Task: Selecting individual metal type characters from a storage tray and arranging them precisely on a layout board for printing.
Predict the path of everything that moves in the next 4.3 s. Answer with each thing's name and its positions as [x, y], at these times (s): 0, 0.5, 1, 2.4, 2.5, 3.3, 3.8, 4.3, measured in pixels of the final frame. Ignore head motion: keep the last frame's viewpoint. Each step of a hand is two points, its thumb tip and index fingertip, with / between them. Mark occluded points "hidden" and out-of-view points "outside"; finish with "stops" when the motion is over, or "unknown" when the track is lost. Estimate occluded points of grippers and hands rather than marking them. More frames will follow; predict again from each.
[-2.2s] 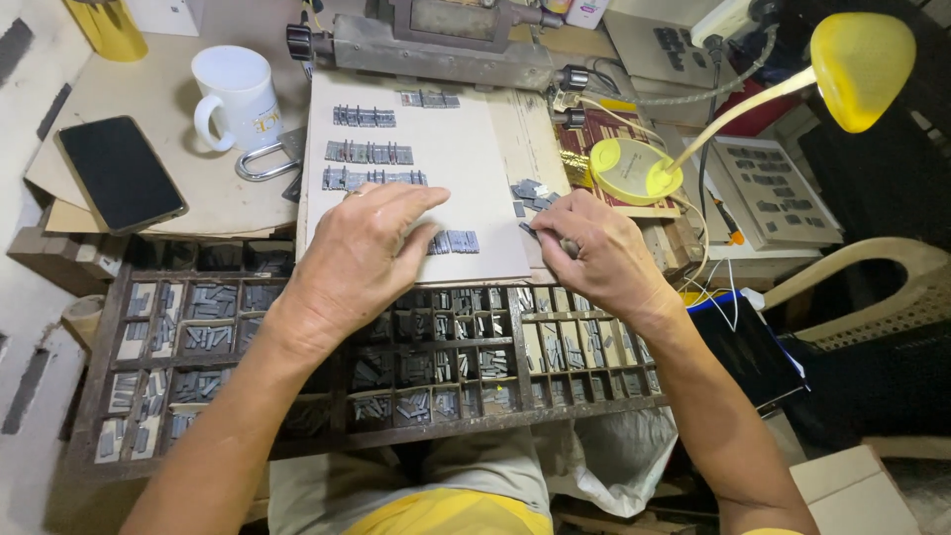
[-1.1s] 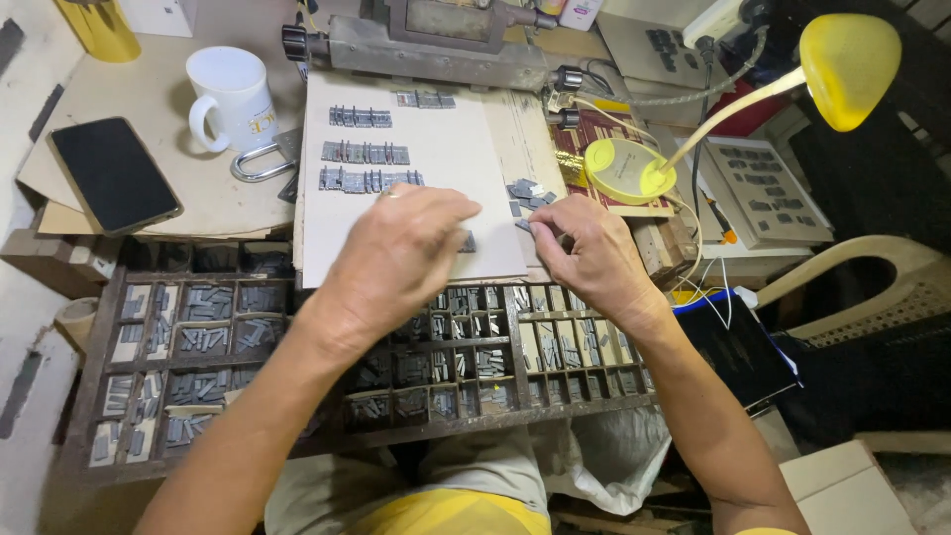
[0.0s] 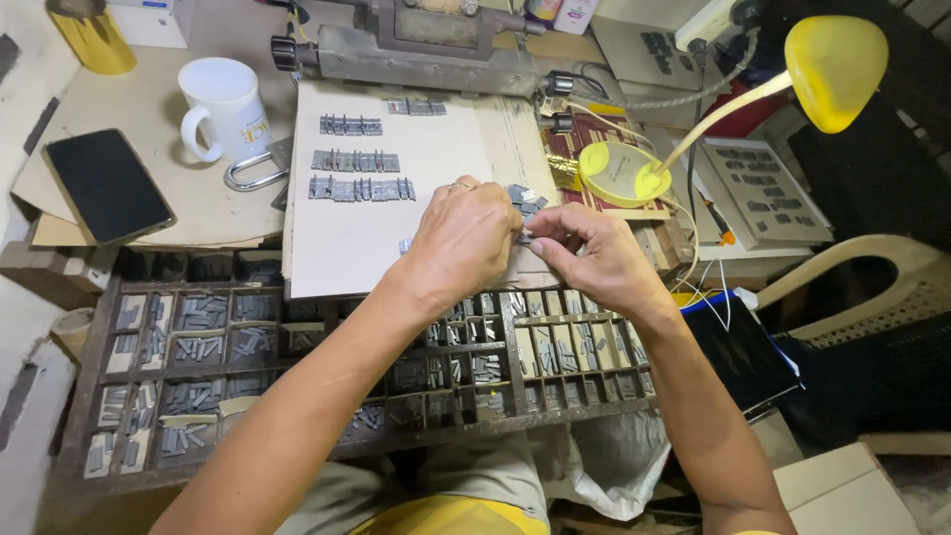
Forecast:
small stack of metal type: hidden hidden hidden [444, 432] [436, 437] [433, 435] [437, 416] [433, 392]
left hand: [506, 226]/[514, 241] [510, 234]/[513, 245] [520, 233]/[515, 237] [438, 437]/[448, 417] [432, 440]/[441, 421] [430, 438]/[443, 419] [437, 425]/[441, 405] [435, 395]/[443, 387]
right hand: [537, 242]/[524, 225] [543, 241]/[535, 230] [540, 246]/[531, 237] [449, 442]/[450, 421] [442, 445]/[442, 424] [441, 437]/[445, 430] [440, 424]/[443, 418] [491, 332]/[489, 331]

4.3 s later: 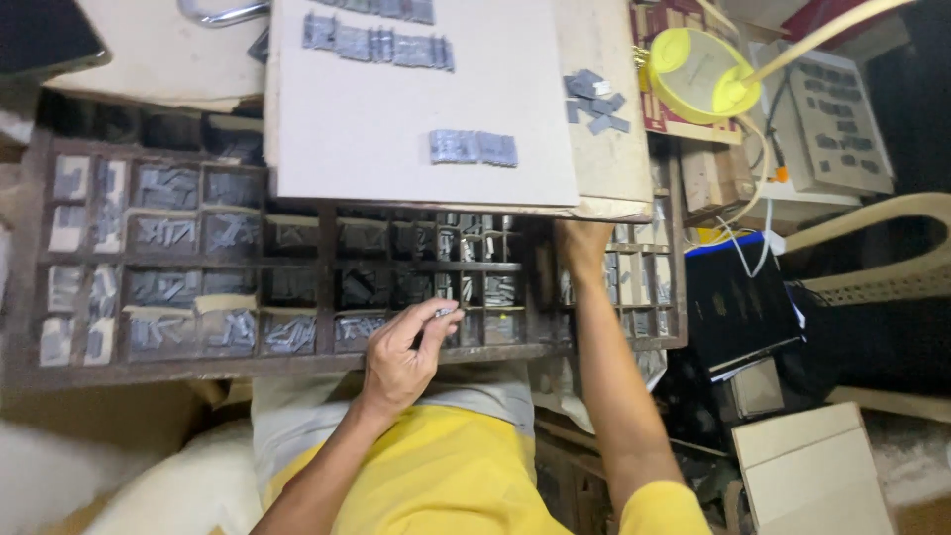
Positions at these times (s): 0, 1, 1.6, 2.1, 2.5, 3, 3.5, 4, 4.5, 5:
small stack of metal type: [444, 312] [436, 318] [434, 317] [458, 325] [483, 335] [559, 388] [552, 388] [493, 339] [494, 346] [506, 339]
left hand: [446, 315]/[457, 307] [437, 322]/[444, 309] [437, 320]/[445, 309] [460, 329]/[471, 318] [486, 337]/[500, 326] [552, 386]/[573, 383] [543, 385]/[561, 380] [497, 341]/[511, 330] stops
right hand: [514, 249]/[512, 247] [506, 307]/[504, 301] [518, 327]/[510, 310] [647, 300]/[651, 292] [648, 303]/[653, 290] [569, 353]/[569, 341] [553, 350]/[558, 344] [629, 294]/[632, 288] [495, 355]/[500, 336] [519, 335]/[523, 331]

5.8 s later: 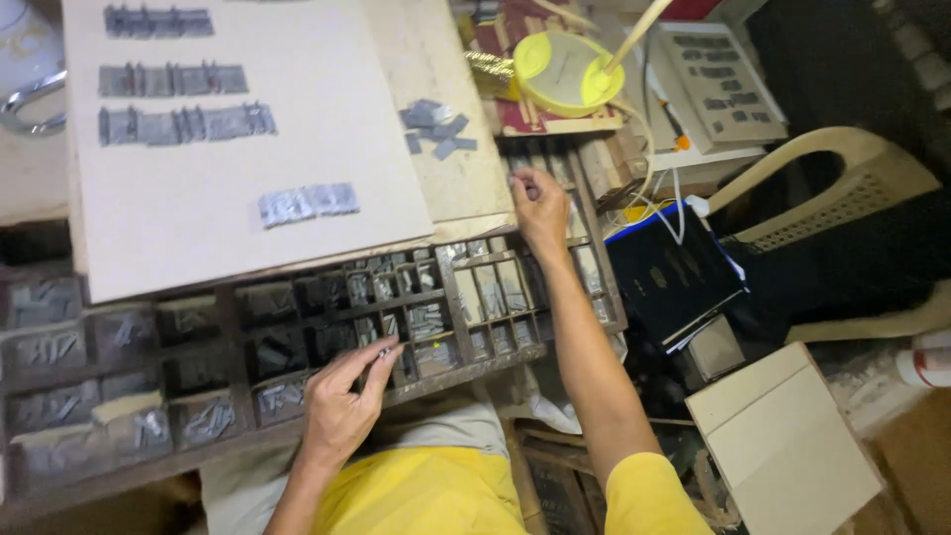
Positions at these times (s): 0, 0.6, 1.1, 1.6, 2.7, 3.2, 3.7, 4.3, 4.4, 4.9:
small stack of metal type: [385, 352] [381, 354] [392, 358] [385, 353] [138, 430] [121, 432] [120, 435] [123, 436] [158, 452] [271, 437]
short row of grey metal type: [331, 199] [331, 199] [331, 199] [331, 199] [331, 199] [331, 199] [324, 196] [360, 196] [359, 195] [371, 268]
left hand: [393, 357]/[397, 343] [381, 355]/[389, 340] [393, 361]/[400, 342] [384, 356]/[393, 338] [164, 437]/[127, 419] [147, 443]/[148, 421] [146, 449]/[145, 425] [171, 440]/[148, 423] [182, 441]/[156, 421] [310, 367]/[308, 329]
right hand: [517, 181]/[516, 176] [389, 362]/[381, 346] [545, 208]/[543, 202] [480, 264]/[473, 259] unknown

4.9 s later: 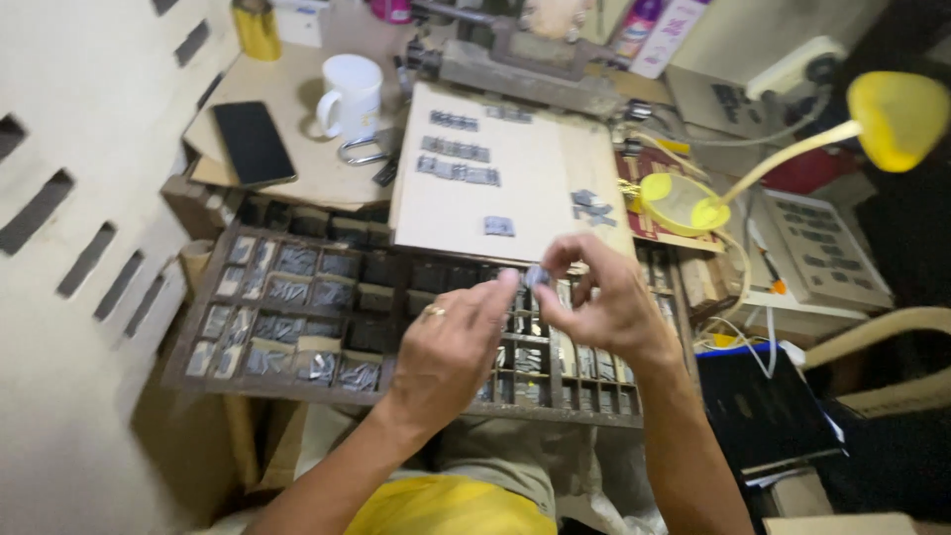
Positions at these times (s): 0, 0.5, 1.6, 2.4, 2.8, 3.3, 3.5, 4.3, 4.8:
small stack of metal type: [413, 392] [477, 411] [479, 414] [481, 418] [485, 401] [475, 356] stops
short row of grey metal type: [536, 278] [487, 415] [488, 420] [489, 425] [487, 406] [475, 360] stops
left hand: [498, 317]/[513, 286] [470, 426]/[476, 414] [486, 411]/[494, 401] [490, 416]/[497, 406] [492, 409]/[498, 399] [484, 363]/[486, 353] stops
right hand: [534, 291]/[543, 264] [475, 427]/[481, 397] [489, 419]/[494, 403] [492, 424]/[497, 415] [550, 370]/[549, 375] [595, 334]/[602, 323] [604, 355]/[620, 340] [647, 312]/[649, 306] [623, 293]/[629, 283]

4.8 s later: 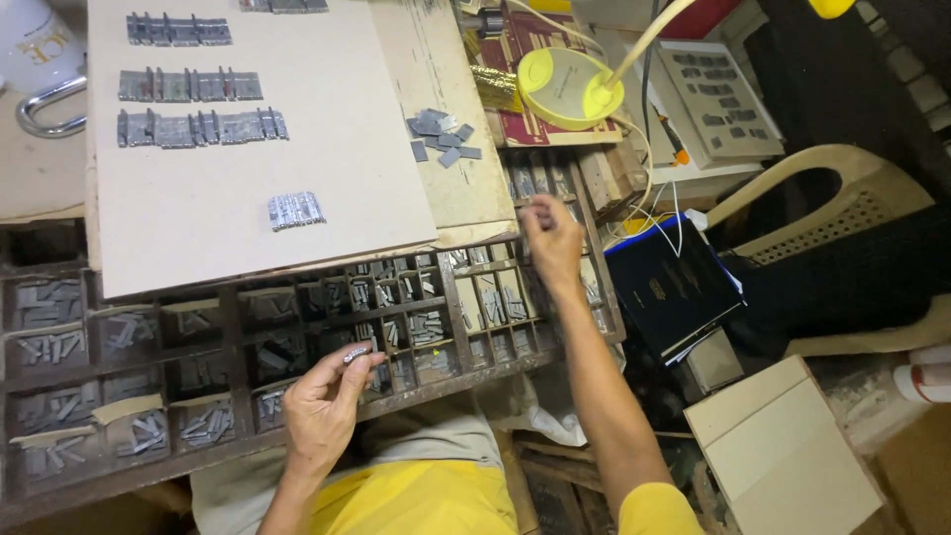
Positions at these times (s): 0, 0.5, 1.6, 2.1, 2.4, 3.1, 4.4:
right hand: [523, 215]/[527, 201] [463, 264]/[473, 252] [498, 307]/[512, 295] [492, 320]/[507, 303] [470, 300]/[473, 297] [425, 253]/[416, 248] [550, 253]/[546, 252]

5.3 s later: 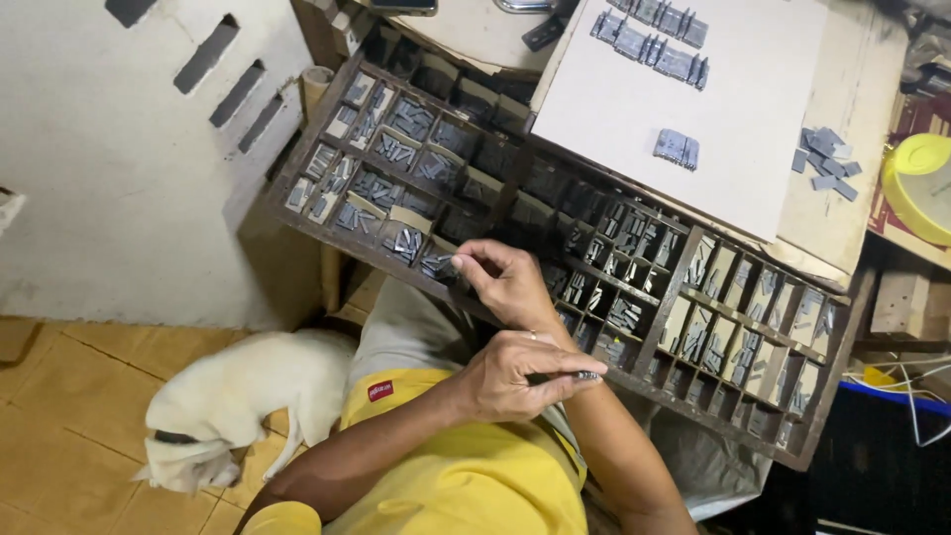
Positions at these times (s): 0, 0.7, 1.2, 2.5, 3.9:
small stack of metal type: [585, 374] [554, 321] [565, 337] [545, 308] [560, 290]
short row of grey metal type: [591, 374] [560, 321] [569, 337] [548, 308] [564, 291]
left hand: [587, 380]/[610, 364] [557, 327]/[572, 312] [565, 337]/[581, 324] [554, 318]/[563, 312] [570, 303]/[580, 292]
right hand: [454, 260]/[453, 254] [577, 301]/[572, 288] [567, 341]/[574, 325] [778, 378]/[778, 373] [714, 375]/[745, 373]

